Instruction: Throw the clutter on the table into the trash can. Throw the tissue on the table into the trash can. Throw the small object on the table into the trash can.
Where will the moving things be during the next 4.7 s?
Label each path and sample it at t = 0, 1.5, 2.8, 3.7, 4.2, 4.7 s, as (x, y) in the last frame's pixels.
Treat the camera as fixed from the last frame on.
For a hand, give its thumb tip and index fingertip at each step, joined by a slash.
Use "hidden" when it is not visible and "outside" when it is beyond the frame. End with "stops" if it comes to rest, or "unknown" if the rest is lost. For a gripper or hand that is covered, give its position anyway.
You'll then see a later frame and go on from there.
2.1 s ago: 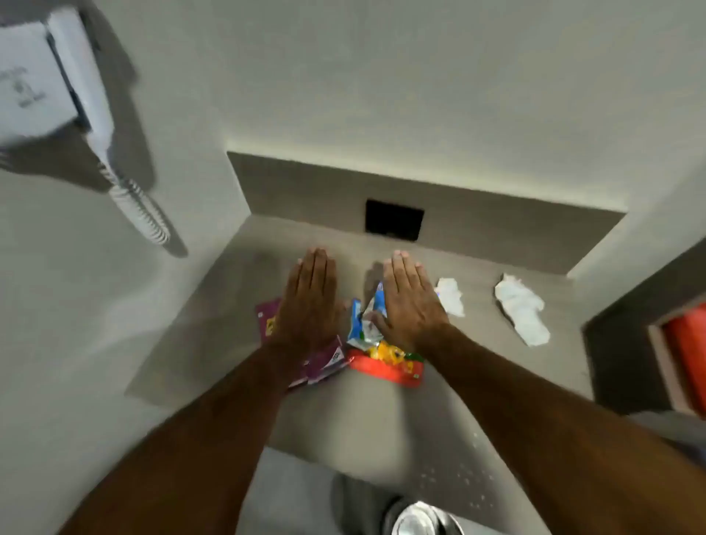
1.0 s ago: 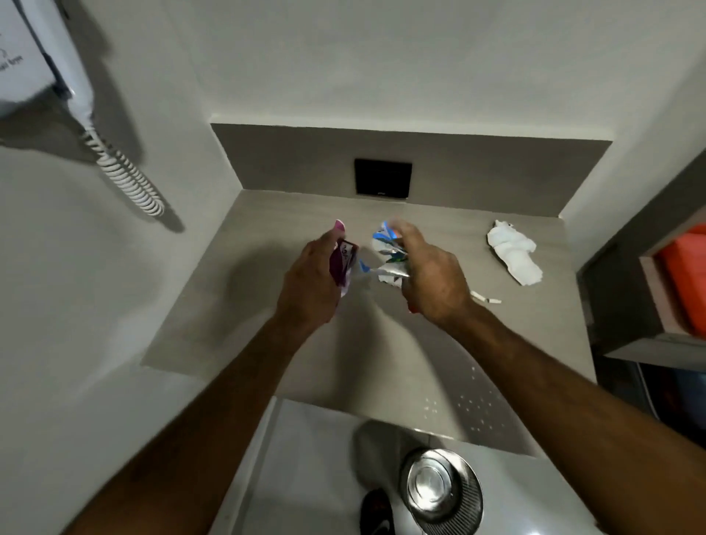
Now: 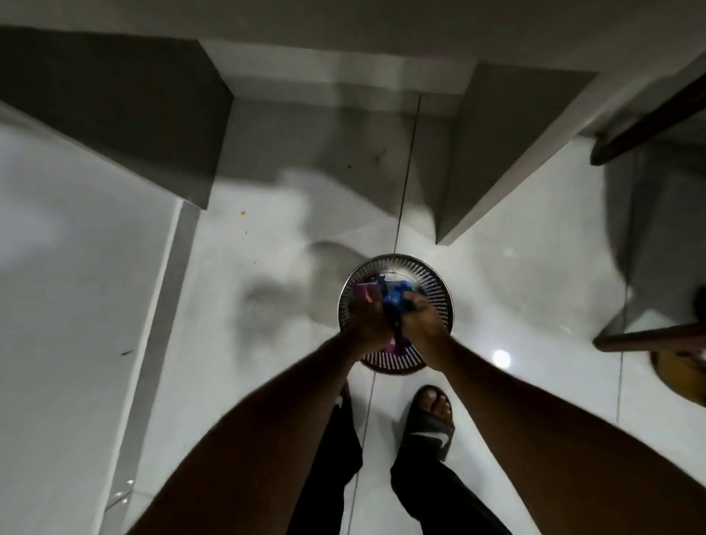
purple snack wrapper: (371, 300) (271, 81) hidden hidden hidden hidden
blue and orange snack wrappers: (397, 300) (405, 277) stops
small white tissue: hidden outside (388, 319) (384, 299) (382, 289) (382, 289)
large white tissue: hidden outside (422, 316) (417, 309) stops
left hand: (388, 318)/(374, 292) outside (378, 330)/(388, 318) unknown
right hand: (402, 316)/(399, 303) outside (413, 344)/(416, 331) unknown

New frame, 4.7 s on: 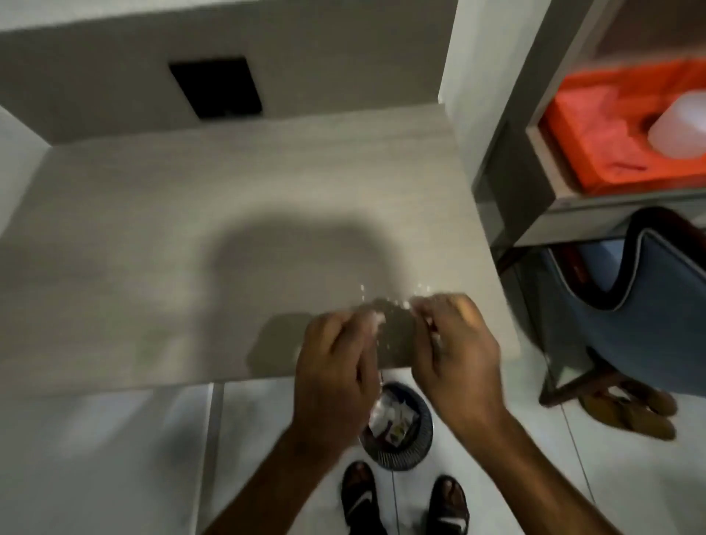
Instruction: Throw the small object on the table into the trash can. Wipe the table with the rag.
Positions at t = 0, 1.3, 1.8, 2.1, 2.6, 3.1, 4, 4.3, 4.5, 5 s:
coral red rag: (601, 132) (601, 132) (601, 132) (601, 132) (588, 119) (548, 304) (438, 429) (457, 426) (503, 445) (463, 274)
metal mesh trash can: (396, 427) (396, 427) (396, 427) (396, 427) (396, 427) (396, 427) (399, 423) (394, 421) (391, 433) (394, 443)
left hand: (363, 328)/(365, 316) (449, 432)/(447, 391) (505, 141)/(470, 84) (486, 152)/(451, 119) (469, 166)/(439, 134) (493, 354)/(475, 297) (393, 434)/(392, 435) (393, 454)/(387, 438) (381, 462)/(384, 444) (385, 473)/(371, 476)
right hand: (421, 320)/(413, 308) (462, 429)/(465, 397) (616, 113)/(649, 70) (608, 100)/(624, 80) (604, 112)/(603, 109) (574, 292)/(576, 264) (422, 415)/(432, 412) (458, 415)/(456, 408) (519, 437)/(521, 409) (435, 301)/(418, 258)

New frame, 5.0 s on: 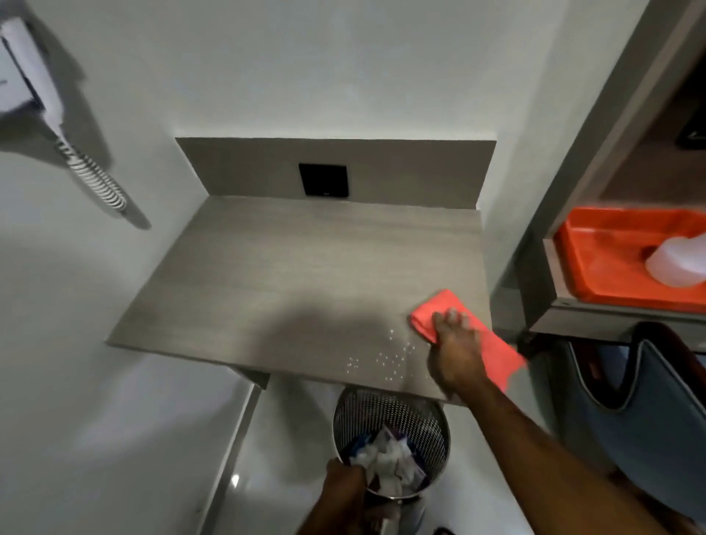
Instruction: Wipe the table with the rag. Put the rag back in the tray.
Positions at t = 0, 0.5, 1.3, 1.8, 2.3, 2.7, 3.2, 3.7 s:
coral red rag: (467, 338) (392, 434) (340, 442) (427, 494) (433, 489) (423, 475) (526, 418) (632, 288)
metal mesh trash can: (392, 443) (353, 451) (332, 443) (397, 494) (415, 487) (415, 494) (415, 494) hidden
left hand: (380, 465)/(370, 471) (352, 461)/(358, 466) (326, 483)/(334, 460) (392, 524)/(392, 516) (400, 510)/(406, 510) (421, 456)/(419, 458) (525, 397)/(548, 391) (614, 219)/(638, 218)
right hand: (442, 351)/(435, 318) (414, 403)/(391, 380) (343, 456)/(315, 426) (432, 493)/(425, 469) (435, 487)/(429, 472) (428, 491)/(441, 462) (494, 463)/(506, 399) (664, 312)/(703, 305)

